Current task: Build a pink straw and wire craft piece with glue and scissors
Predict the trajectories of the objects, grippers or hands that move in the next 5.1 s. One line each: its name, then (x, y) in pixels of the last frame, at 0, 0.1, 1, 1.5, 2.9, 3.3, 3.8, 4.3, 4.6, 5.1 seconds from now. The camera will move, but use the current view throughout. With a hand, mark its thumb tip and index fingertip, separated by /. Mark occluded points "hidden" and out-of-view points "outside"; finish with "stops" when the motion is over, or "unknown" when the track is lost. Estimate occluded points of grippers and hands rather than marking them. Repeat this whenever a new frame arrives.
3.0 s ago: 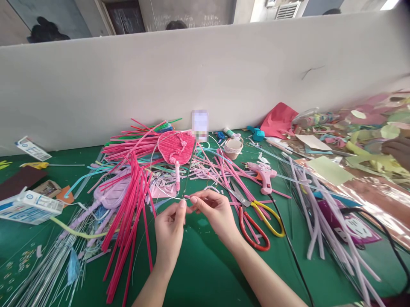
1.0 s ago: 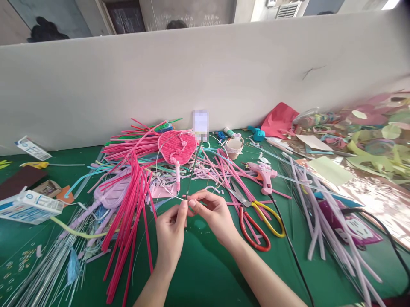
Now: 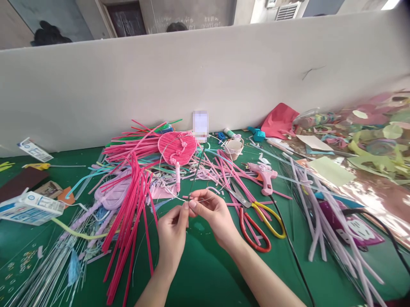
green stem with silver wire loop: (190, 197) (188, 196) (192, 198) (192, 199) (188, 198) (189, 196) (200, 191) stops
left hand: (187, 204)/(192, 221) (186, 203)/(191, 220) (188, 204)/(194, 221) (190, 204)/(195, 220) (187, 202)/(186, 223) (186, 201)/(191, 215) (199, 207)/(204, 207) (200, 207)/(205, 209) (198, 207)/(203, 210) (199, 208)/(204, 212)
right hand: (191, 203)/(192, 198) (192, 201)/(190, 202) (191, 200)/(194, 204) (193, 201)/(194, 204) (197, 211)/(190, 203) (190, 205)/(190, 199) (197, 196)/(196, 199) (198, 196)/(196, 202) (195, 198)/(196, 201) (196, 199)/(199, 205)

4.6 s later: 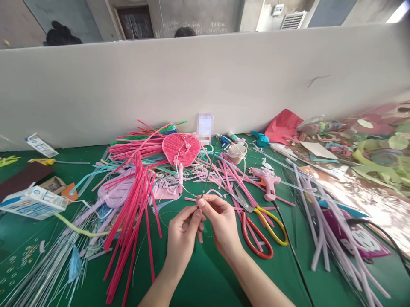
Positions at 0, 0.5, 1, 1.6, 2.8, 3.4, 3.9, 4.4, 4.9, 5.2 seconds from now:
green stem with silver wire loop: (203, 194) (204, 195) (198, 197) (202, 196) (204, 199) (202, 199) (201, 200) (194, 201) (196, 212) (191, 214)
left hand: (202, 209)/(207, 212) (203, 210)/(208, 215) (199, 208)/(204, 209) (200, 207)/(199, 205) (115, 201)/(120, 219) (202, 220)/(210, 226) (205, 222)/(209, 233) (193, 220)/(196, 223) (190, 227)/(194, 232) (186, 230)/(189, 233)
right hand: (199, 200)/(199, 202) (200, 200)/(203, 207) (200, 199)/(200, 201) (205, 195)/(204, 200) (207, 195)/(205, 200) (205, 198)/(203, 202) (199, 202)/(202, 205) (198, 204)/(196, 198) (243, 146)/(227, 162) (232, 153)/(226, 167)

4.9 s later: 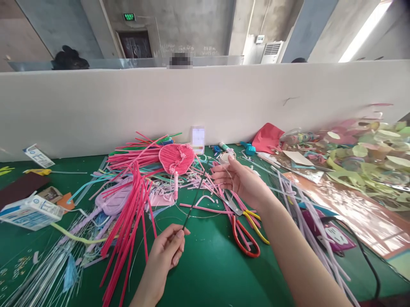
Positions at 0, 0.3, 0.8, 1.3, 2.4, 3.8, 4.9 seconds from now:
green stem with silver wire loop: (190, 213) (185, 215) (182, 209) (186, 205) (183, 235) (188, 236) (189, 236)
left hand: (184, 228)/(188, 234) (181, 230)/(183, 235) (183, 221)/(185, 225) (188, 208)/(185, 209) (187, 172)/(187, 169) (193, 172)/(190, 172) (193, 173)/(188, 172)
right hand: (226, 156)/(215, 169) (218, 161)/(215, 173) (194, 201)/(190, 204) (195, 203)/(192, 206) (201, 172)/(197, 182) (200, 167)/(196, 176) (199, 170)/(196, 177)

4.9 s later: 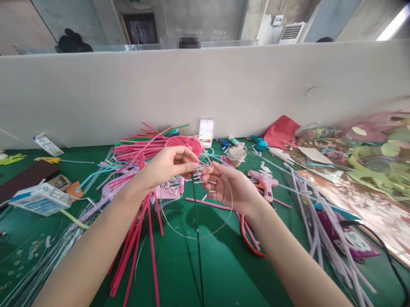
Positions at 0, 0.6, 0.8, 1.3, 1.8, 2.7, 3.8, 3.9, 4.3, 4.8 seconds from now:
green stem with silver wire loop: (198, 235) (196, 231) (192, 231) (191, 226) (188, 223) (188, 229) (193, 226) stops
left hand: (204, 168)/(198, 166) (199, 166)/(192, 166) (198, 164)/(192, 164) (187, 158)/(186, 161) (191, 164)/(185, 161) (191, 165)/(189, 166) (184, 172)/(184, 169) stops
right hand: (210, 164)/(206, 172) (217, 170)/(213, 172) (216, 169)/(210, 172) (211, 183)/(202, 188) (210, 169)/(202, 175) (211, 168)/(205, 173) (212, 198)/(208, 213) (213, 198)/(210, 215) (213, 196)/(203, 216) (214, 198)/(201, 214)

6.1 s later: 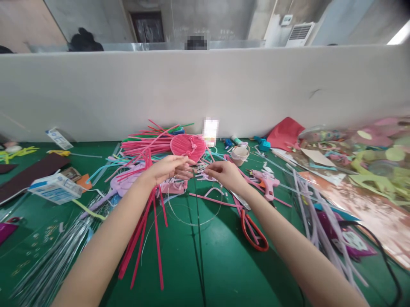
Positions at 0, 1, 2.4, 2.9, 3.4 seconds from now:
green stem with silver wire loop: (199, 224) (185, 190) (197, 208) (203, 212) (210, 215)
left hand: (191, 158)/(195, 165) (187, 186)/(186, 185) (188, 152)/(188, 142) (209, 157)/(211, 159) (205, 158)/(203, 161)
right hand: (204, 171)/(206, 175) (222, 164)/(212, 169) (224, 160)/(224, 167) (217, 160)/(212, 163) (217, 159)/(210, 161)

